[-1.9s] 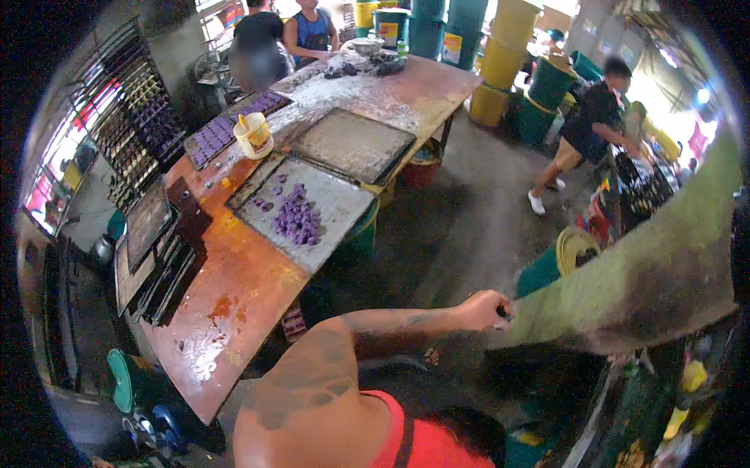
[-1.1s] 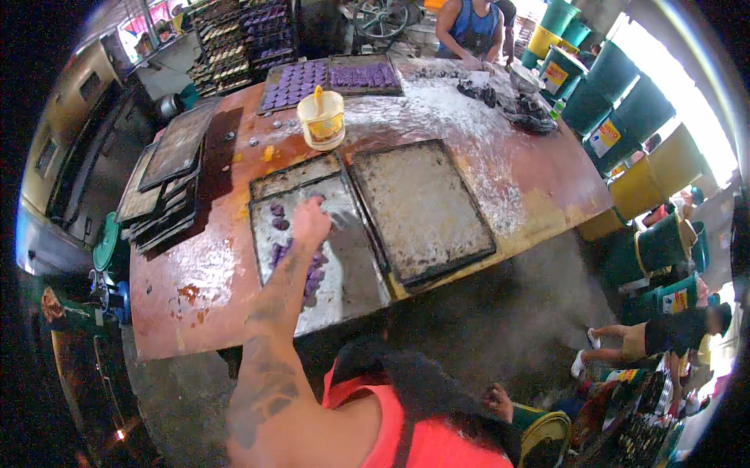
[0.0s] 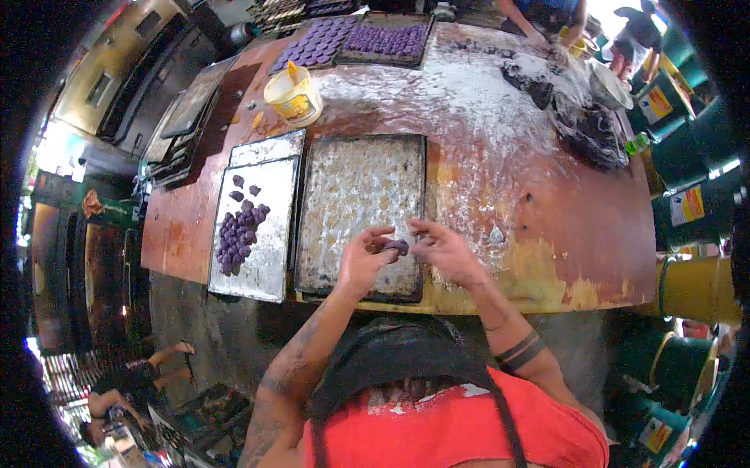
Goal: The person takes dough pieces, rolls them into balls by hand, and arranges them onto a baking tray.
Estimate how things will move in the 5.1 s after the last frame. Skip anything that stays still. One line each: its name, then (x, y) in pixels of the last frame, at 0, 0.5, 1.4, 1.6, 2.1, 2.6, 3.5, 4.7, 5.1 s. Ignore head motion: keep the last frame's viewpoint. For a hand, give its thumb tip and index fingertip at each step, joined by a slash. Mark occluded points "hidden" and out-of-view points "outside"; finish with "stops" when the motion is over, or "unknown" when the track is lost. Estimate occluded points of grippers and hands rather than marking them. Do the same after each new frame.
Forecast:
purple dough piece: (397, 247) (353, 255) (361, 238) (378, 230) (371, 206) (397, 226) (398, 283) stops
purple dough piece: hidden (390, 173) (390, 173) (390, 173) (390, 173) (390, 173) (390, 173) (322, 305) (332, 311)
floured dark filling lump: (496, 235) (455, 235) (369, 236) (388, 230) hidden hidden hidden hidden hidden
left hand: (393, 253)/(392, 237) (355, 262)/(354, 247) (366, 236)/(369, 227) (373, 228)/(375, 218) (369, 205)/(373, 193) (391, 228)/(396, 221) (315, 283)/(315, 270) (325, 308)/(323, 296) (333, 308)/(331, 298)
right hand: (425, 242)/(423, 231) (470, 221)/(470, 198) (373, 241)/(370, 226) (379, 235)/(382, 222) (381, 214)/(378, 194) (381, 238)/(387, 221) (391, 194)/(391, 177) (363, 142)/(362, 134) (435, 137)/(436, 129)

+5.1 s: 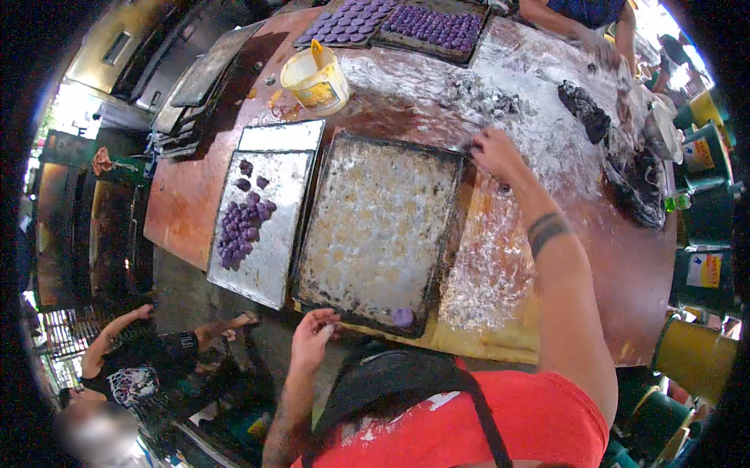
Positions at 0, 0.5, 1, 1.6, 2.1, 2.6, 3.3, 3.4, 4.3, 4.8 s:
purple dough piece: (329, 329) (376, 273) (381, 250) (377, 233) (384, 246) (410, 253) (426, 291) stops
floured dark filling lump: hidden (531, 247) (367, 251) hidden hidden hidden hidden hidden hidden hidden
floured dark filling lump: hidden hidden (504, 257) (504, 257) (504, 257) (504, 257) (504, 257) (504, 257) (516, 255) (347, 248)
dark stained baking tray: (380, 232) (380, 232) (380, 232) (380, 232) (380, 232) (380, 232) (380, 232) (382, 232) (384, 212) (384, 212)
left hand: (331, 326)/(330, 314) (375, 280)/(378, 269) (367, 251)/(374, 243) (340, 242)/(347, 232) (360, 252)/(373, 231) (382, 264)/(383, 238) (305, 282)/(300, 264) (308, 284)/(303, 267) (257, 230)/(254, 225) (356, 231)/(358, 219)
right hand: (472, 153)/(474, 143) (529, 252)/(535, 235) (361, 267)/(368, 249) (343, 247)/(350, 231) (346, 265)/(343, 245) (390, 265)/(400, 249) (440, 295)/(454, 284) (448, 296)/(459, 293) (512, 261)/(518, 247) (373, 243)/(377, 231)

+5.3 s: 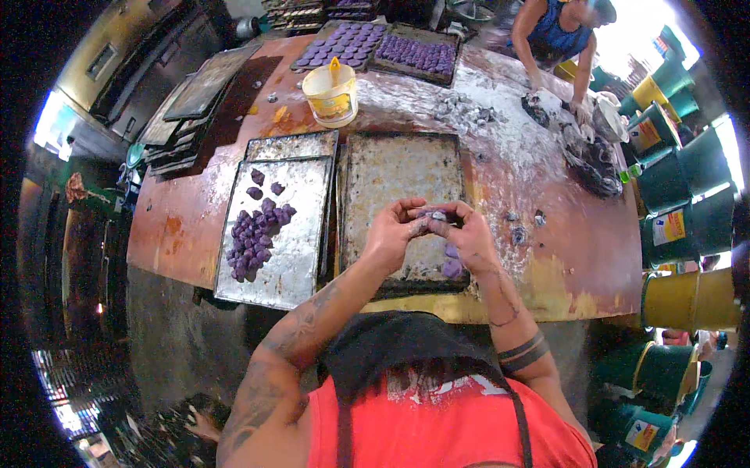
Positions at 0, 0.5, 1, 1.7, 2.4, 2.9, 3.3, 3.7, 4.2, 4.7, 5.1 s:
purple dough piece: (431, 219) (431, 212) (445, 243) hidden hidden hidden hidden hidden hidden (452, 224) (452, 224)
purple dough piece: hidden hidden hidden hidden (330, 197) (383, 222) (413, 211) (439, 228) (443, 221) (447, 201) (447, 201)
floured dark filling lump: (512, 216) (512, 216) (512, 216) (512, 216) (446, 225) (386, 225) hidden hidden hidden hidden hidden
left hand: (426, 219)/(427, 206) (427, 207)/(424, 196) (437, 241)/(438, 240) (387, 263)/(386, 249) (332, 201)/(329, 197) (380, 223)/(384, 210) (409, 214)/(406, 199) (443, 225)/(448, 213) (430, 241)/(423, 221) (401, 274)/(398, 259) (308, 233)/(307, 228)
right hand: (429, 227)/(433, 211) (442, 221)/(446, 199) (429, 254)/(440, 230) (443, 243)/(446, 221) (432, 235)/(433, 233) (390, 228)/(393, 208) (422, 213)/(423, 203) (428, 229)/(429, 214) (443, 224)/(443, 213) (452, 215)/(455, 199) (541, 231)/(542, 224)

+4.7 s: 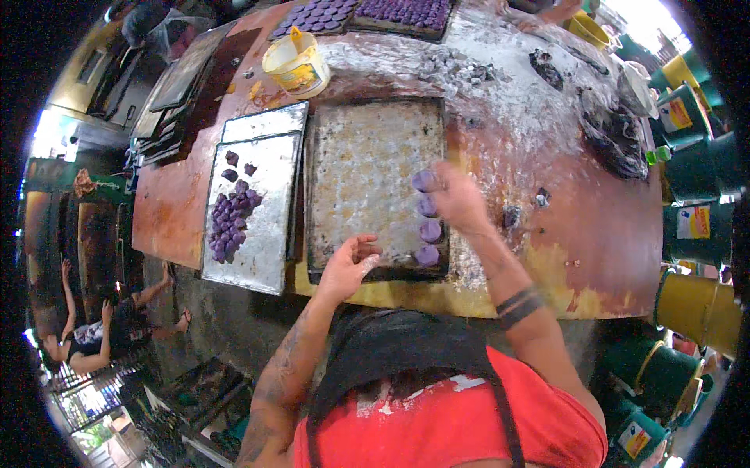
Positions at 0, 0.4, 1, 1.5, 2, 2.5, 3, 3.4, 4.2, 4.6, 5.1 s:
purple dough piece: hidden hidden (332, 212) (362, 198) (386, 211) (410, 212) (420, 182) (427, 159) stops
purple dough piece: hidden hidden hidden hidden hidden hidden hidden hidden (343, 193) (285, 183) (296, 221)
floured dark filling lump: (511, 216) (511, 216) (511, 216) (511, 216) (511, 216) (511, 216) (511, 216) (527, 237) (341, 198) (360, 212) (293, 220)
left hand: (374, 257)/(373, 239) (286, 209)/(285, 204) (337, 205)/(340, 193) (351, 197)/(358, 186) (389, 205)/(395, 187) (408, 222)/(405, 194) (372, 239)/(371, 219) (294, 211)/(295, 205) (335, 189)/(336, 178) (278, 189)/(279, 175) (293, 224)/(291, 209)
right hand: (439, 191)/(445, 172) (548, 216)/(551, 207) (354, 216)/(350, 199) (363, 198)/(366, 185) (381, 219)/(382, 193) (412, 210)/(417, 203) (422, 168)/(430, 155) (525, 231)/(531, 224) (361, 200)/(361, 178) (354, 211)/(360, 205) (310, 226)/(300, 207)

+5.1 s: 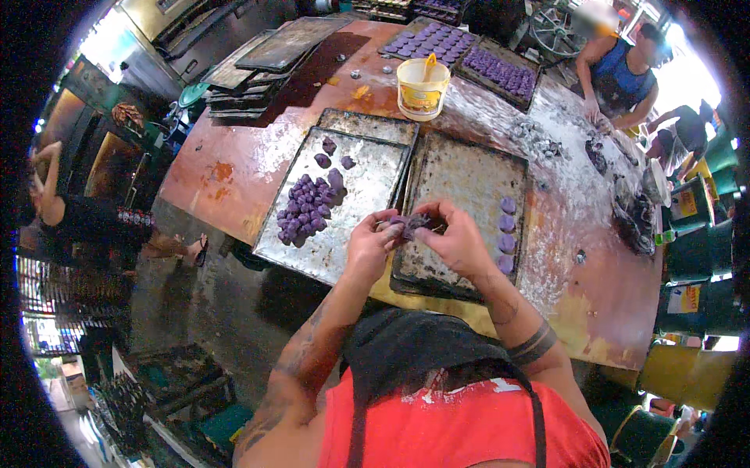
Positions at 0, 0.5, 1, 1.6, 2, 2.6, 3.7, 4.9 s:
purple dough piece: (405, 225) (470, 220) (501, 215) (521, 241) (500, 234) hidden (512, 186) (512, 186)
purple dough piece: hidden (465, 242) (465, 242) (465, 242) (465, 242) (465, 242) (511, 228) (497, 213)
left hand: (398, 227)/(394, 214) (459, 223)/(464, 204) (492, 215)/(494, 204) (512, 237)/(512, 230) (484, 245)/(480, 233) (445, 266)/(439, 252) (506, 228)/(507, 217) (487, 230)/(483, 213)
right hand: (425, 232)/(418, 213) (471, 231)/(475, 205) (506, 219)/(504, 203) (494, 245)/(501, 227) (485, 248)/(488, 237) (499, 196)/(500, 181) (509, 242)/(510, 229) (499, 216)/(500, 210)

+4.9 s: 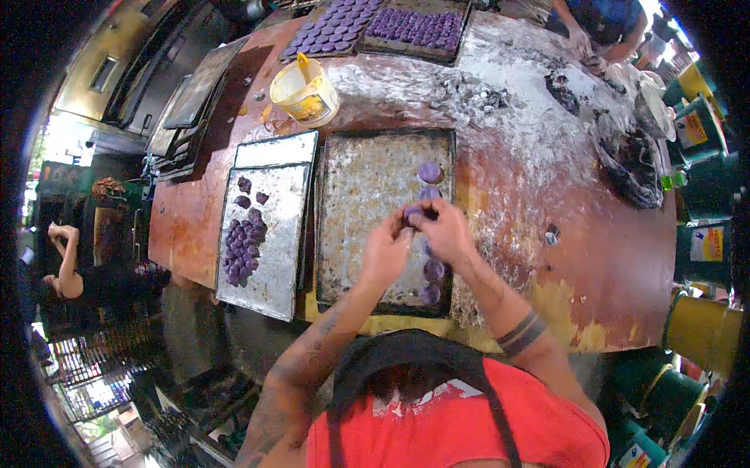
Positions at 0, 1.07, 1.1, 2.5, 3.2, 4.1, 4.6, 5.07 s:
purple dough piece: (414, 213) (432, 156) stops
purple dough piece: hidden hidden hidden (343, 248) (378, 244) (406, 293) stops
purple dough piece: hidden hidden hidden (265, 223) (265, 223) (265, 223) (276, 215) (331, 275)
floured dark filling lump: (552, 235) (559, 267) (563, 270) hidden hidden hidden hidden hidden
left hand: (411, 233)/(406, 212) (301, 251)/(297, 244) (291, 246)/(287, 238) (354, 237)/(352, 222) (390, 252)/(389, 234) (326, 262)/(325, 253) (273, 220)/(270, 217) (341, 276)/(337, 270)
right hand: (418, 215)/(422, 205) (563, 258)/(562, 255) (568, 262)/(565, 259) (366, 230)/(365, 219) (388, 258)/(398, 233) (547, 231)/(559, 222) (536, 296)/(538, 285) (523, 275)/(522, 270)

